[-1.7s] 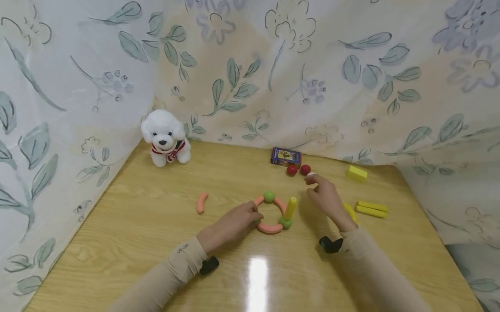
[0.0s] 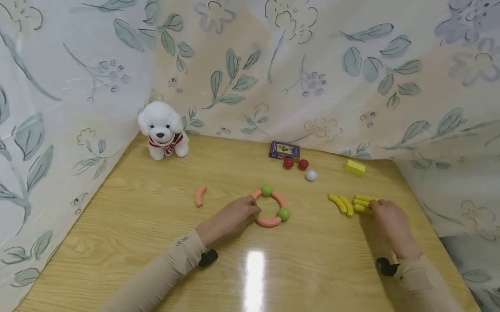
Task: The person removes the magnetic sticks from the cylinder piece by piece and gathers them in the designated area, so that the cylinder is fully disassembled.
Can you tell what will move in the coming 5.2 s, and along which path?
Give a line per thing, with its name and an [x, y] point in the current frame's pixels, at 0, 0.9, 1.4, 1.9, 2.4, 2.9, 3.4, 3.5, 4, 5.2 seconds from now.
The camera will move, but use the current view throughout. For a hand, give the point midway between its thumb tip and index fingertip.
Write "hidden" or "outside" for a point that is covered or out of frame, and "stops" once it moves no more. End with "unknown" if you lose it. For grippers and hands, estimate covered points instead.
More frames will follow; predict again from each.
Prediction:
green ball: [266, 191] [269, 190] [281, 197] [284, 198] [291, 221] [287, 235] [288, 237] [289, 237] [292, 238] [248, 228]
green ball: [284, 213] [285, 215] [285, 225] [285, 226] [266, 235] [259, 233] [259, 235] [260, 235] [269, 236] [275, 205]
green ball: hidden hidden hidden [256, 199] [266, 203] [273, 207] [272, 208] [272, 208] [277, 208] [279, 240]
curved pink stick: [269, 222] [273, 222] [272, 227] [264, 225] [255, 213] [263, 208] [263, 208] [262, 207] hidden [196, 194]
curved pink stick: [279, 198] [281, 197] [288, 206] [290, 213] [276, 239] [271, 245] [271, 246] [272, 247] [275, 247] [256, 208]
curved pink stick: [256, 194] [259, 194] [266, 196] [270, 194] [281, 207] [283, 213] hidden hidden hidden [261, 244]
left hand: [260, 217] [267, 222] [272, 227] [268, 225] [258, 218] [262, 213] [260, 212] [258, 210] [211, 194] [255, 213]
right hand: [376, 210] [285, 218] [281, 227] [289, 219] [285, 233] [286, 222] [274, 210] [275, 210] [279, 210] [286, 214]

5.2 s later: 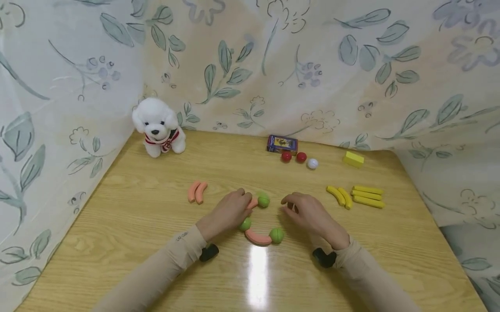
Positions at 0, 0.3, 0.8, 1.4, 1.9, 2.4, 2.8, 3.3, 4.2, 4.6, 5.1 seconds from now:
green ball: [245, 224] [252, 223] [249, 220] [247, 218] [256, 209] [261, 208] [262, 208] [264, 207] [255, 210] [254, 220] hidden
green ball: [264, 201] [276, 205] [290, 184] [294, 177] stops
green ball: [277, 235] [280, 244] [269, 245] [267, 245] [245, 241] [243, 235] [243, 235] [244, 233] [260, 241] [284, 218] [283, 219]
curved pink stick: [252, 204] [262, 205] [261, 204] [256, 206] [268, 210] [273, 212] [273, 213] [275, 213] [267, 201] [260, 202] [252, 202]
curved pink stick: [258, 239] [260, 242] [252, 239] [254, 242] [243, 226] [252, 211] [252, 211] [252, 212] [248, 227] [269, 231] [271, 231]
left hand: [252, 209] [262, 209] [258, 206] [246, 230] [247, 218] [251, 213] [251, 213] [248, 218] [257, 217] [258, 226] [265, 230]
right hand: [282, 209] [274, 205] [293, 185] [284, 178] [275, 217] [281, 222] [281, 222] [285, 223] [281, 215] [283, 219] [281, 221]

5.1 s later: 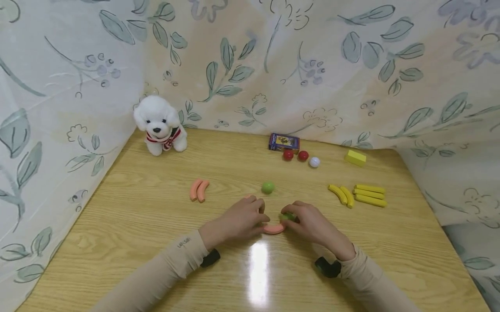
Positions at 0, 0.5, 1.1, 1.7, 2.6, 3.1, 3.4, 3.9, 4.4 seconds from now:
green ball: hidden hidden hidden [254, 213] [270, 216] [279, 216] stops
green ball: [286, 218] [285, 216] [302, 166] stops
curved pink stick: [254, 200] [245, 200] [245, 199] [247, 196] [260, 215] [256, 206] [219, 180] [213, 185] [208, 191]
curved pink stick: [273, 230] [274, 230] [271, 232] [265, 228] hidden hidden hidden hidden [284, 237]
left hand: [267, 228] [266, 233] [265, 233] [254, 217] [260, 217] [255, 206] [220, 182] [214, 186] [240, 197]
right hand: [283, 220] [284, 215] [306, 165] [277, 225] [273, 220] [283, 219] stops

